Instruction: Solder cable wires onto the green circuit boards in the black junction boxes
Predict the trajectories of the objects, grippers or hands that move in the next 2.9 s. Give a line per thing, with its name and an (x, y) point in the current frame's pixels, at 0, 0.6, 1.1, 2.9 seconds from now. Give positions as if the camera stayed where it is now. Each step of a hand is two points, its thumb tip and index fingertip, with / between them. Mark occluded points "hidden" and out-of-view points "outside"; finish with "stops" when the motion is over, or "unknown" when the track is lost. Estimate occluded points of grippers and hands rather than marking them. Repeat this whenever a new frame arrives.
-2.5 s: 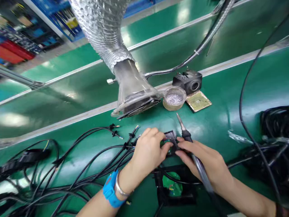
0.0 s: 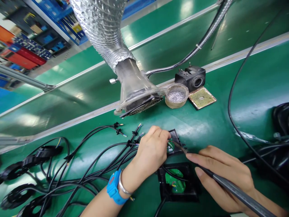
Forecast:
soldering iron: (217, 178) (217, 183) (247, 156) (209, 86)
small black junction box with green board: (173, 143) (173, 143) (172, 143) (167, 135)
black junction box with round green board: (177, 182) (177, 182) (177, 182) (186, 175)
left hand: (164, 139)/(168, 139) (164, 139)/(168, 140) (164, 139)/(168, 139) (165, 194)/(168, 179)
right hand: (201, 166)/(188, 157) (203, 172)/(190, 161) (214, 141)/(207, 127) (202, 172)/(208, 173)

